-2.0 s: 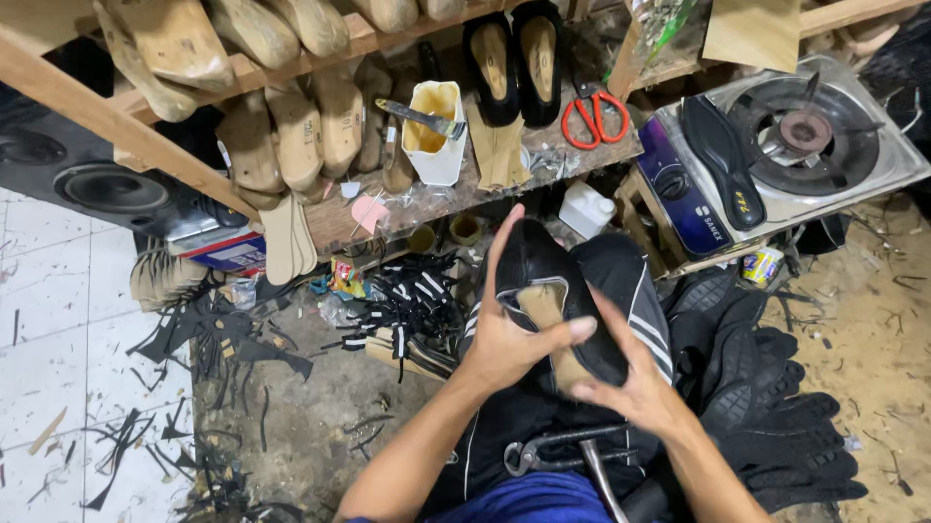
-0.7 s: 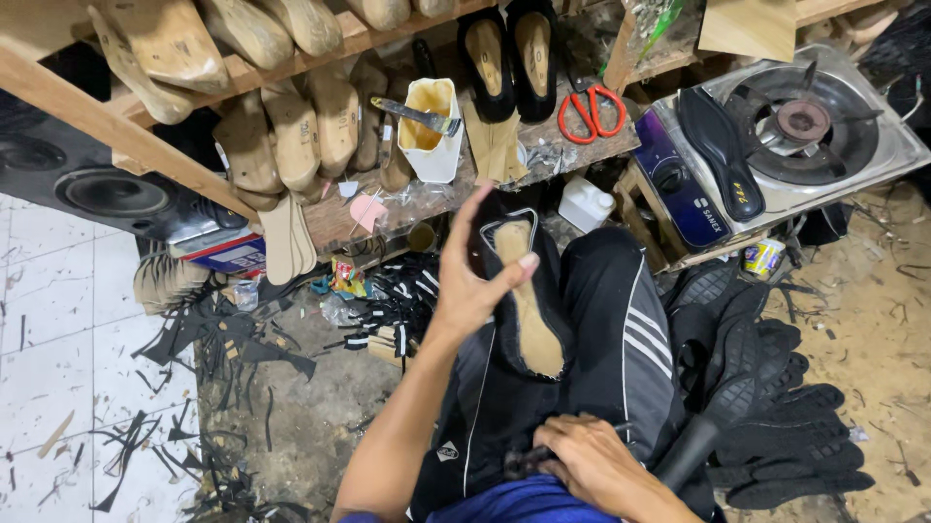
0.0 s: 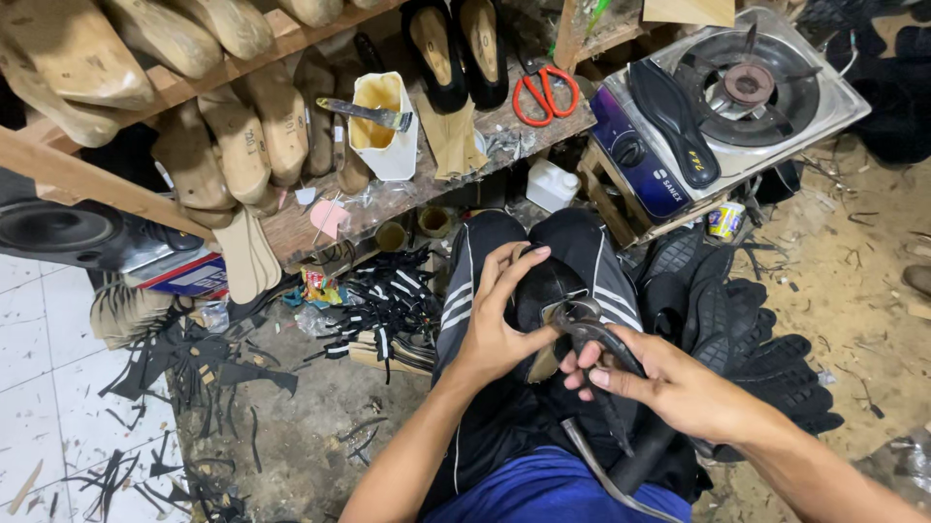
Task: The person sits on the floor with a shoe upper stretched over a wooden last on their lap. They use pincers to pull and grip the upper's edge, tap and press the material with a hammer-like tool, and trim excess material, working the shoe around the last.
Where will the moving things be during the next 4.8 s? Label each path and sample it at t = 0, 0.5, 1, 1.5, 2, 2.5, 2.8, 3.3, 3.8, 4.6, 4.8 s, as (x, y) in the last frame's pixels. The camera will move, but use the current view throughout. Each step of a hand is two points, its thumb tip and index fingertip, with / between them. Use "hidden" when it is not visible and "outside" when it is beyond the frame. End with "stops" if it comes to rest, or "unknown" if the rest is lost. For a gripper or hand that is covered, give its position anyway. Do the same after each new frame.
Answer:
black shoe upper on wooden last: (547, 312) (529, 299) (513, 272) (511, 282) (547, 322) (543, 321) (547, 317) (549, 320) (554, 319) stops
metal pincers: (596, 356) (568, 318) (546, 161) (563, 151) (613, 332) (593, 319) (586, 320) (588, 321) (613, 305) (605, 291) (596, 270)
left hand: (559, 326)/(545, 253) (540, 307)/(526, 231) (524, 252)/(505, 203) (507, 253)/(507, 215) (540, 238)/(565, 260) (540, 225)/(560, 258) (542, 223)/(561, 258) (543, 221)/(563, 257) (554, 219)/(565, 248) (567, 221)/(567, 251) (557, 216)/(557, 240)
right hand: (596, 374)/(590, 366) (555, 329)/(560, 320) (537, 170)/(546, 170) (559, 169)/(563, 170) (602, 362)/(592, 356) (577, 340)/(587, 341) (570, 332)/(580, 338) (572, 329)/(582, 332) (598, 322)/(605, 318) (642, 319)/(638, 306) (626, 303)/(621, 287)

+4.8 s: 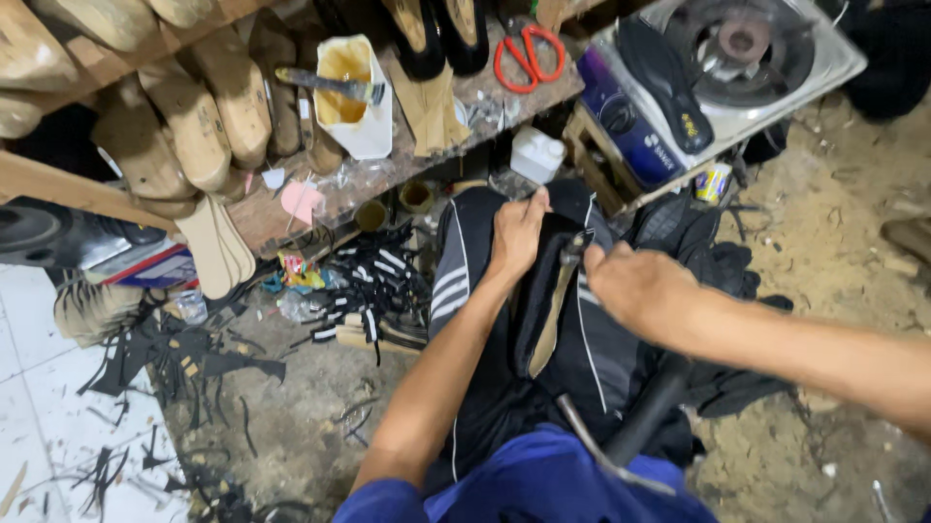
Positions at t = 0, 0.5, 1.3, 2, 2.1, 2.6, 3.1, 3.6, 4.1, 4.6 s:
black shoe upper on wooden last: (548, 296) (549, 298) (549, 298) (551, 298) (552, 299) (554, 299) (551, 297) (546, 296) (518, 279) (510, 294)
metal pincers: (585, 250) (595, 250) (593, 253) (587, 250) (594, 251) (601, 249) (618, 252) (599, 261) (566, 318) (592, 381)
left hand: (543, 192)/(543, 217) (546, 193)/(551, 222) (546, 190)/(552, 224) (547, 188)/(551, 223) (548, 192)/(554, 223) (553, 193)/(560, 227) (547, 191)/(560, 222) (543, 184)/(556, 214) (476, 180)/(524, 230) (471, 205)/(510, 256)
right hand: (616, 281)/(611, 265) (641, 273)/(632, 257) (640, 277)/(630, 259) (630, 277)/(618, 261) (642, 271)/(628, 257) (638, 288)/(626, 260) (636, 275)/(615, 250) (594, 283)/(614, 275) (623, 362)/(602, 326) (572, 385)/(557, 380)

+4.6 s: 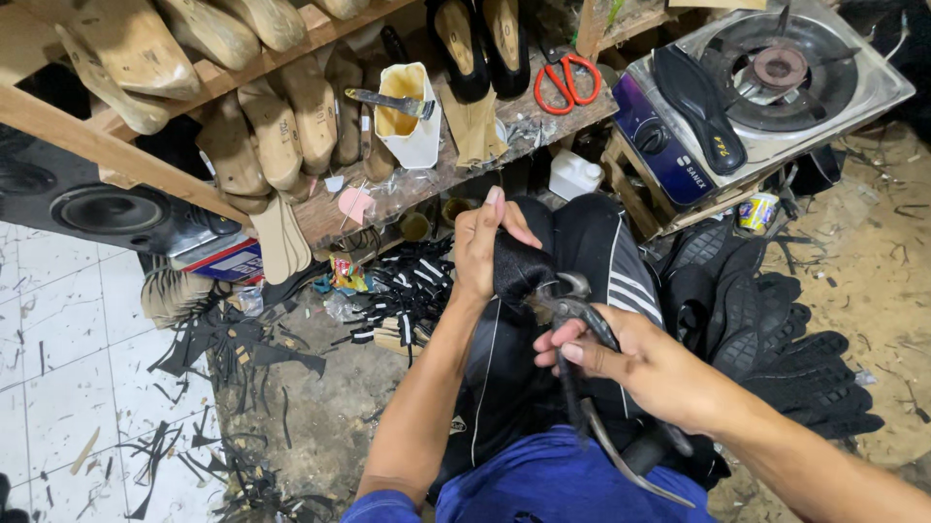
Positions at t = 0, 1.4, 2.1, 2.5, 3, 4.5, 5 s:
black shoe upper on wooden last: (522, 273) (518, 278) (510, 284) (511, 282) (512, 288) (513, 287) (525, 293)
metal pincers: (586, 346) (545, 309) (555, 351) (537, 320) (556, 357) (532, 316) (537, 322)
left hand: (491, 194)/(524, 241) (482, 205)/(505, 240) (457, 213)/(485, 253) (452, 215)/(482, 252) (462, 221)/(492, 260) (458, 219)/(487, 256) (475, 227)/(502, 264)
right hand: (567, 346)/(556, 346) (555, 333)/(572, 319) (553, 326)/(531, 340) (530, 338)/(531, 333) (551, 334)/(527, 346) (548, 337)/(564, 323) (565, 355)/(572, 344)

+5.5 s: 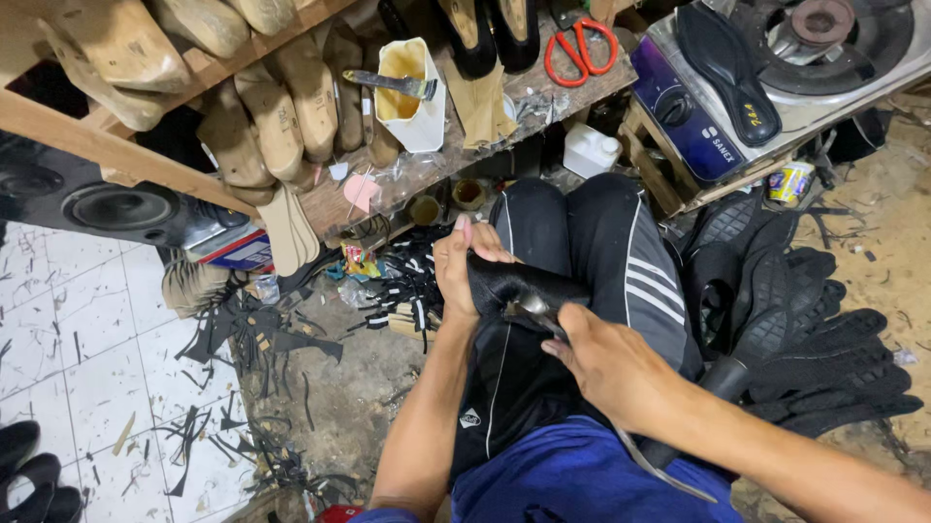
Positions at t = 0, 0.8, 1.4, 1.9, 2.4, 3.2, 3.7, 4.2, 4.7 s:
black shoe upper on wooden last: (524, 288) (526, 292) (525, 299) (521, 287) (570, 241) (577, 241) (576, 242) (581, 237) (571, 243)
metal pincers: (543, 320) (543, 323) (558, 334) (526, 323) (546, 429) stops
black-handled hammer with curved metal head: (659, 452) (659, 452) (659, 452) (659, 452) (667, 444) (586, 274) (632, 290) (557, 243) (620, 253)
left hand: (460, 223)/(491, 259) (459, 227)/(486, 267) (458, 236)/(483, 276) (440, 224)/(464, 255) (451, 185)/(465, 204) (465, 185)/(484, 209) stops
right hand: (552, 348)/(571, 326) (550, 358)/(570, 335) (554, 356)/(561, 350) (529, 359)/(540, 349) (707, 431)/(665, 398) (560, 292)/(569, 269) (596, 300)/(604, 276) (550, 272)/(557, 259) (582, 249)/(584, 235)

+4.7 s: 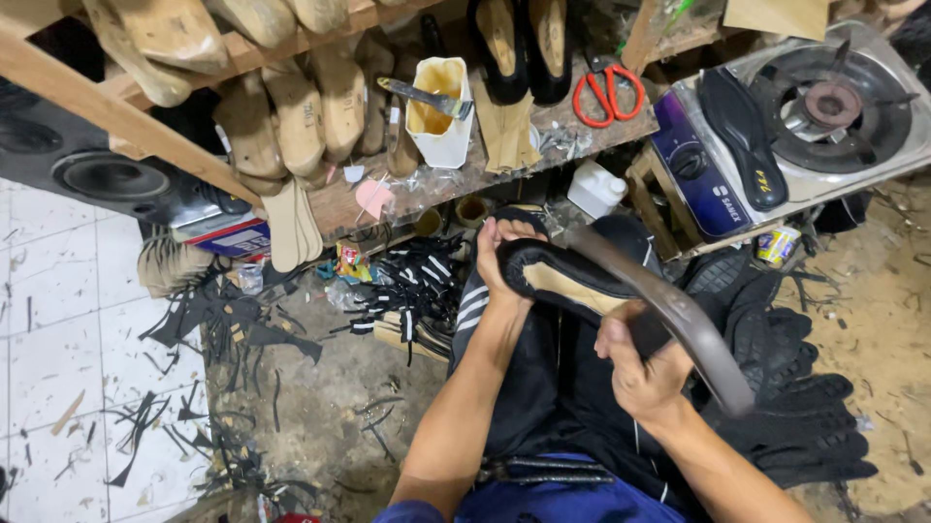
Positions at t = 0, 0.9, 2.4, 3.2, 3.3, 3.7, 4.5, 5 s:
black shoe upper on wooden last: (585, 286) (585, 284) (583, 298) (578, 294) (578, 292) (579, 291) (591, 297) (595, 311)
black-handled hammer with curved metal head: (662, 320) (664, 293) (804, 363) (781, 356) (687, 313) (696, 316) (762, 361) (743, 329)
left hand: (489, 215)/(509, 239) (599, 267)/(525, 240) (618, 312)/(589, 249) (613, 304)/(580, 247) (615, 302)/(578, 244) (615, 303)/(583, 245) (621, 310)/(590, 251) (636, 325)/(631, 235)
right hand: (615, 305)/(619, 291) (630, 308)/(643, 278) (741, 356)/(747, 339) (740, 344)/(744, 330) (657, 334)/(666, 324) (669, 336)/(683, 319) (725, 370)/(737, 343) (706, 346)/(707, 361)

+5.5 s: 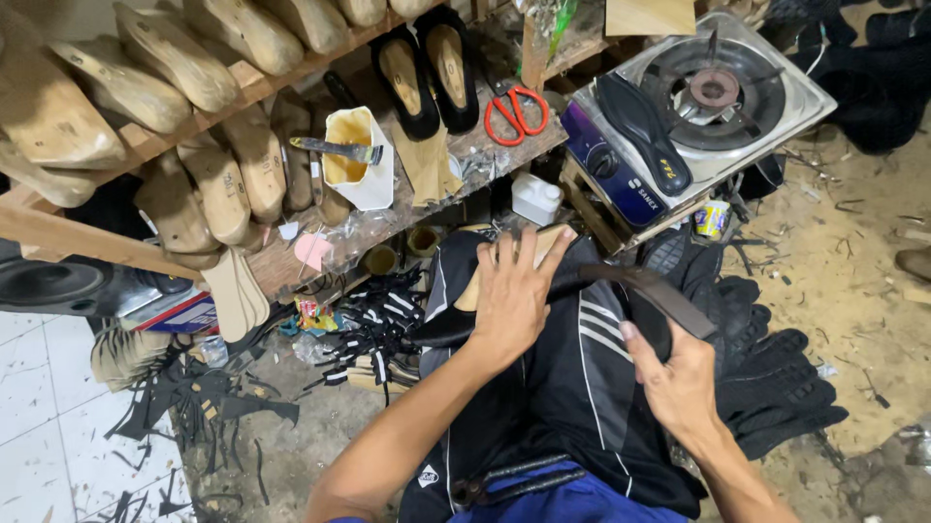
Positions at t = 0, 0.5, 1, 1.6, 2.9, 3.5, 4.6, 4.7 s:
black shoe upper on wooden last: (502, 288) (503, 291) (479, 289) (497, 308) (511, 339) (487, 340) (433, 290) (425, 286)
black-handled hammer with curved metal head: (647, 299) (663, 283) (707, 315) (726, 374) (654, 388) (650, 301) (550, 288) (537, 303)
left hand: (543, 300)/(566, 225) (556, 303)/(562, 229) (504, 320)/(483, 246) (537, 350)/(474, 244) (544, 390)/(492, 269) (512, 389)/(445, 275) (424, 302)/(381, 252) (390, 301)/(370, 258)
right hand: (623, 328)/(631, 300) (643, 317)/(652, 329) (666, 361)/(670, 331) (677, 416)/(677, 362) (666, 427)/(669, 363) (643, 346)/(636, 366) (537, 326)/(530, 345) (521, 336)/(519, 357)

